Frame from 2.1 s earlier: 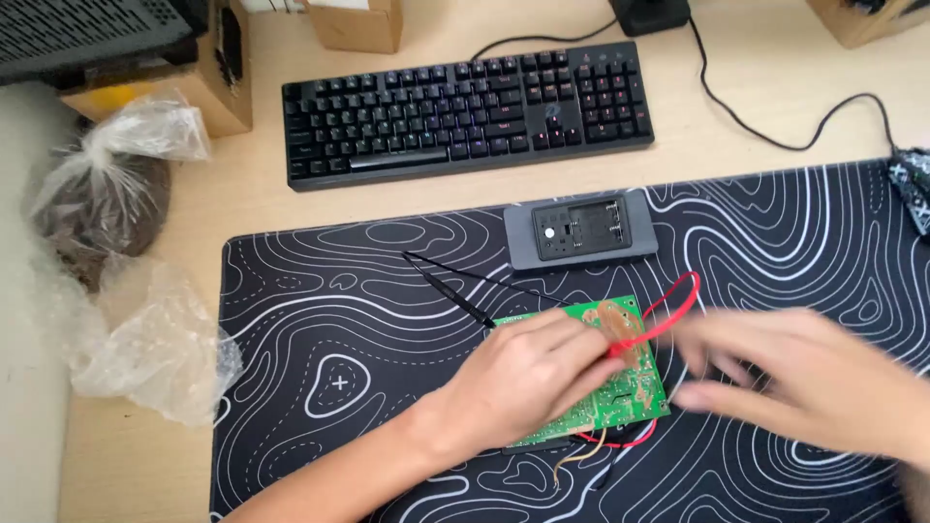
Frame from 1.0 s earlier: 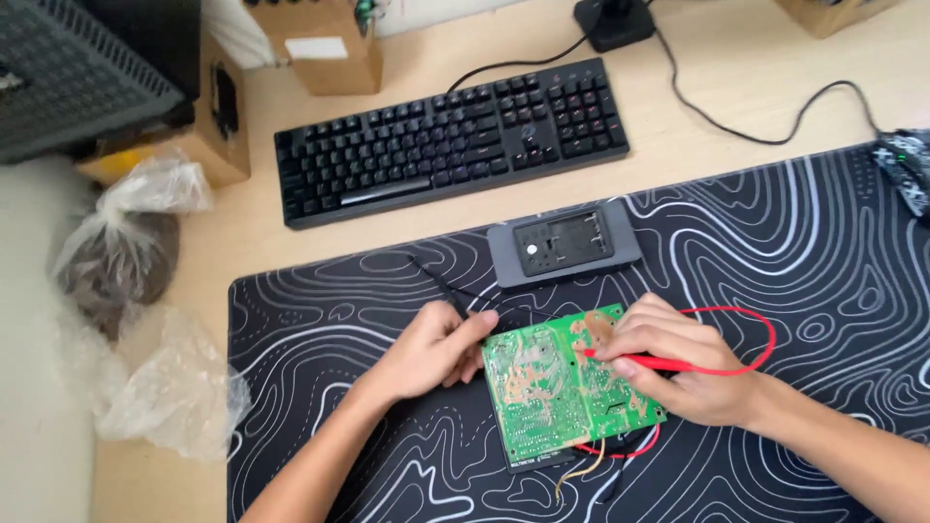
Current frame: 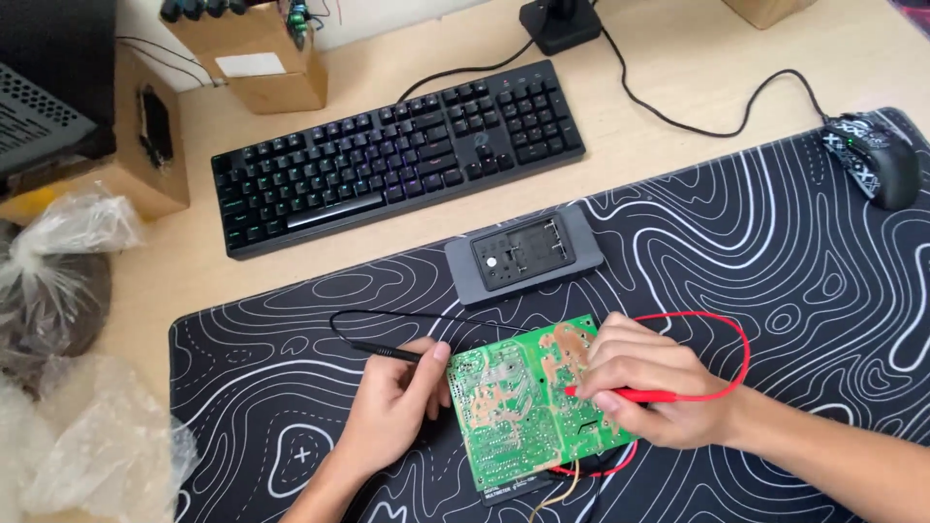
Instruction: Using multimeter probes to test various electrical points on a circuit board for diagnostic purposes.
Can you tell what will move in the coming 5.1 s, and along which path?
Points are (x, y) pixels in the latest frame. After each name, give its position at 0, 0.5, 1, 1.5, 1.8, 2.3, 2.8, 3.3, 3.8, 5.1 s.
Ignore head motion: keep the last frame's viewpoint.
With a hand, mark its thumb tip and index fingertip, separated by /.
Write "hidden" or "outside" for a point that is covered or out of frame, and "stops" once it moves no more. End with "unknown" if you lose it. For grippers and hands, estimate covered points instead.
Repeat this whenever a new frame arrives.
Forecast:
red multimeter probe: (628, 394) (612, 396) (599, 382) (619, 374) (609, 381) (610, 364) (627, 359) (644, 339) (655, 338) (630, 361)
right hand: (596, 397)/(581, 400) (584, 399)/(567, 402) (576, 392)/(555, 385) (592, 378)/(574, 380) (576, 386)/(562, 386) (580, 370)/(563, 367) (596, 360)/(582, 365) (609, 339)/(597, 345) (620, 333)/(609, 341) (596, 366)/(582, 369)

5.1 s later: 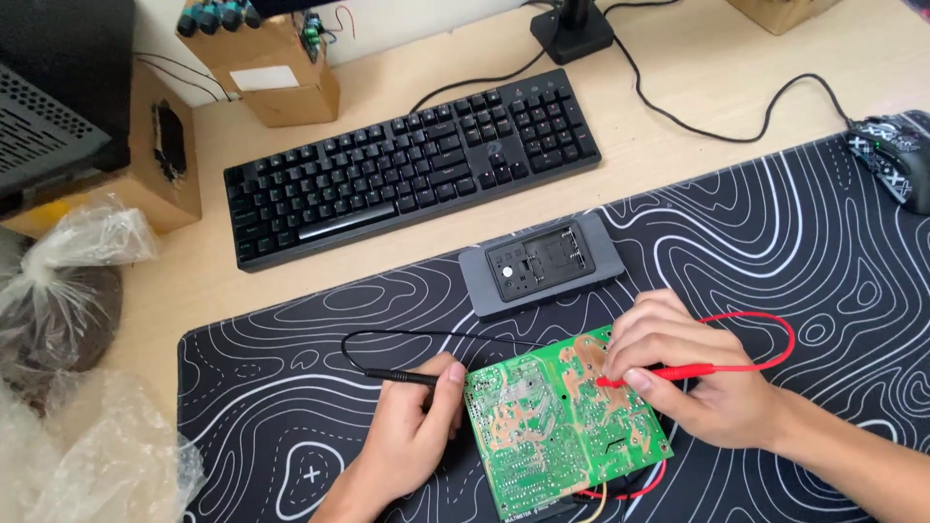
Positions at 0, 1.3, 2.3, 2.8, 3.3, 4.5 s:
red multimeter probe: (660, 375) (678, 389) (656, 415) (641, 425) (626, 425) (637, 360)
right hand: (624, 379)/(608, 383) (646, 393)/(635, 415) (628, 428)/(624, 441) (616, 442)/(610, 452) (601, 444)/(586, 442) (610, 372)/(589, 357)

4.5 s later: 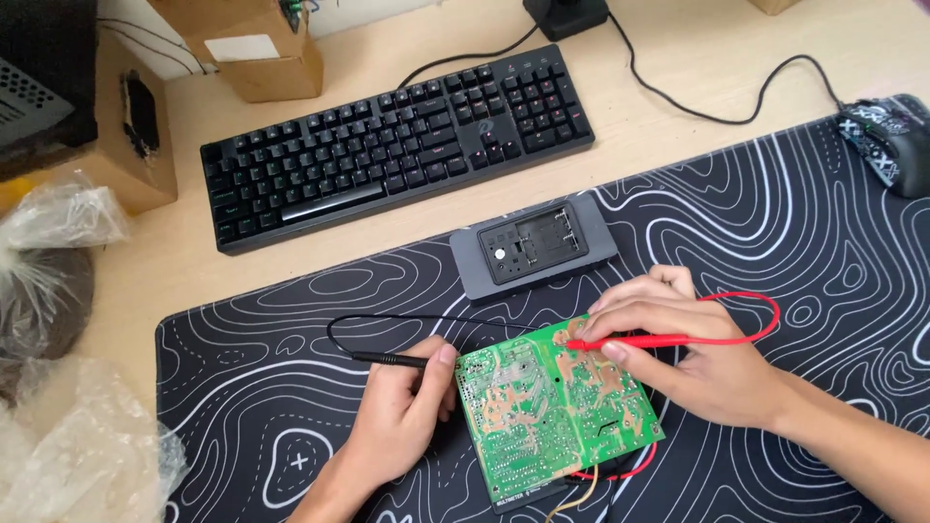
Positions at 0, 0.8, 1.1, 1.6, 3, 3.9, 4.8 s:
red multimeter probe: (631, 341) (632, 345) (627, 351) (621, 376) (571, 430) (591, 456) (606, 436)
right hand: (603, 354)/(583, 339) (601, 354)/(583, 345) (601, 359)/(580, 349) (591, 385)/(571, 371) (585, 454)/(528, 417) (599, 464)/(542, 454) (615, 449)/(559, 444)

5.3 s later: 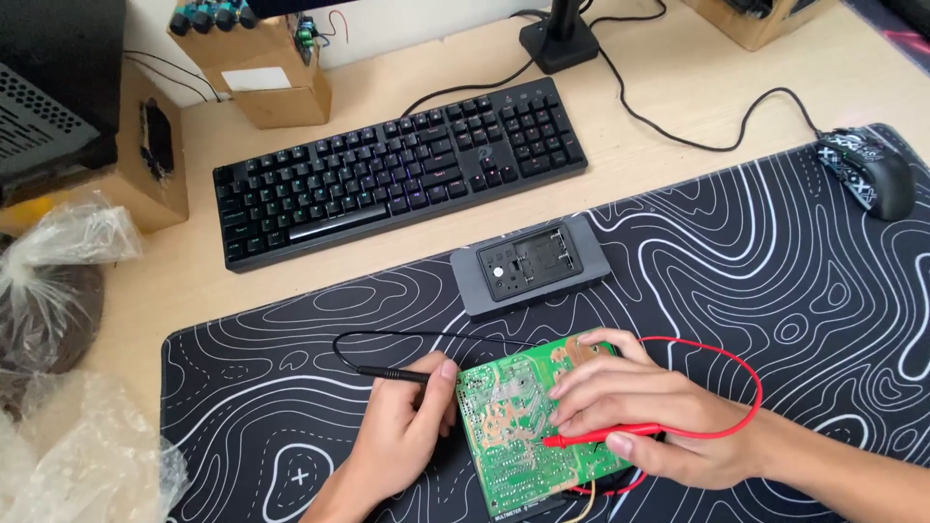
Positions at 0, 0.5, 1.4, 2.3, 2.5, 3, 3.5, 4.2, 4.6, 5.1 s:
red multimeter probe: (604, 434) (616, 413) (623, 394) (605, 395) (587, 400) (580, 424) (582, 441) (596, 421) (613, 408) (601, 406)
right hand: (611, 442)/(563, 442) (619, 420)/(580, 420) (627, 396)/(602, 406) (606, 407)/(574, 401) (596, 419)/(560, 403) (592, 445)/(551, 425) (599, 463)/(553, 447) (594, 437)/(563, 424) (609, 419)/(584, 416) (601, 423)/(574, 414)

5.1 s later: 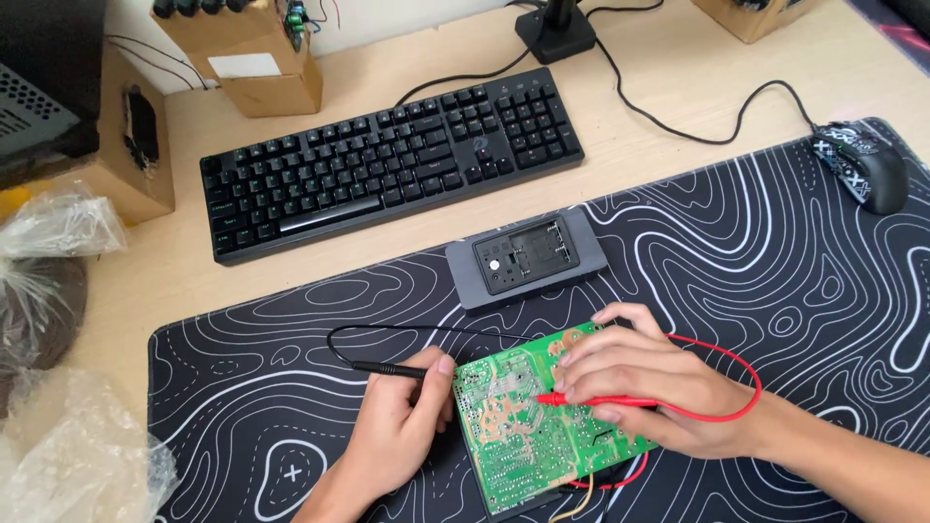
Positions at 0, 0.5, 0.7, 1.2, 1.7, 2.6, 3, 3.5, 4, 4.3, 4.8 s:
right hand: (598, 417)/(572, 408) (599, 425)/(570, 426) (601, 425)/(573, 427) (599, 425)/(572, 428) (599, 411)/(576, 418) stops

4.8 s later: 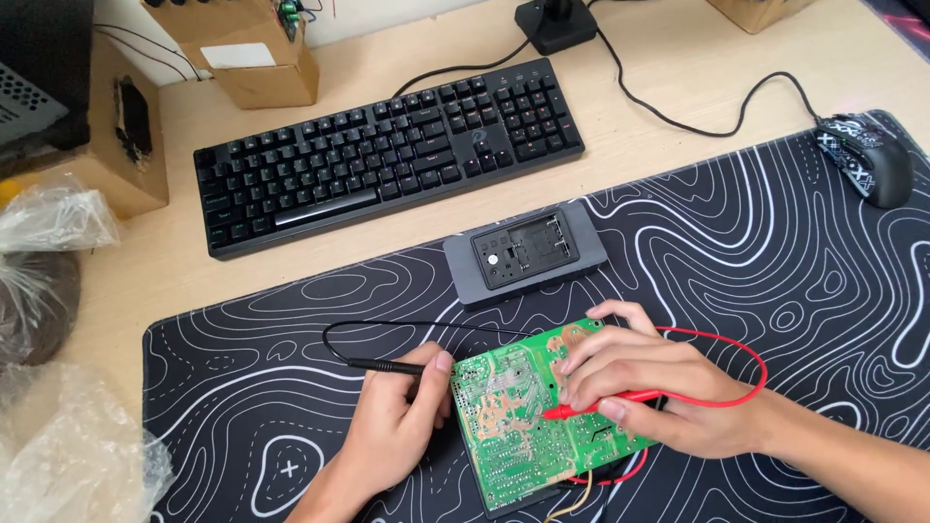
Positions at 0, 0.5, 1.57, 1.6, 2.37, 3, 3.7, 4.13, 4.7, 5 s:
red multimeter probe: (603, 402) (603, 406) (599, 407) (596, 407) (596, 416) (614, 360) (623, 350) (637, 356) (654, 373) (658, 381)
right hand: (600, 411)/(573, 417) (596, 412)/(574, 421) (597, 415)/(571, 417) (596, 417)/(569, 418) (595, 426)/(568, 427) (611, 370)/(574, 363) (624, 356)/(590, 350) (627, 362)/(601, 358) (636, 373)/(620, 377) (614, 384)/(611, 386)

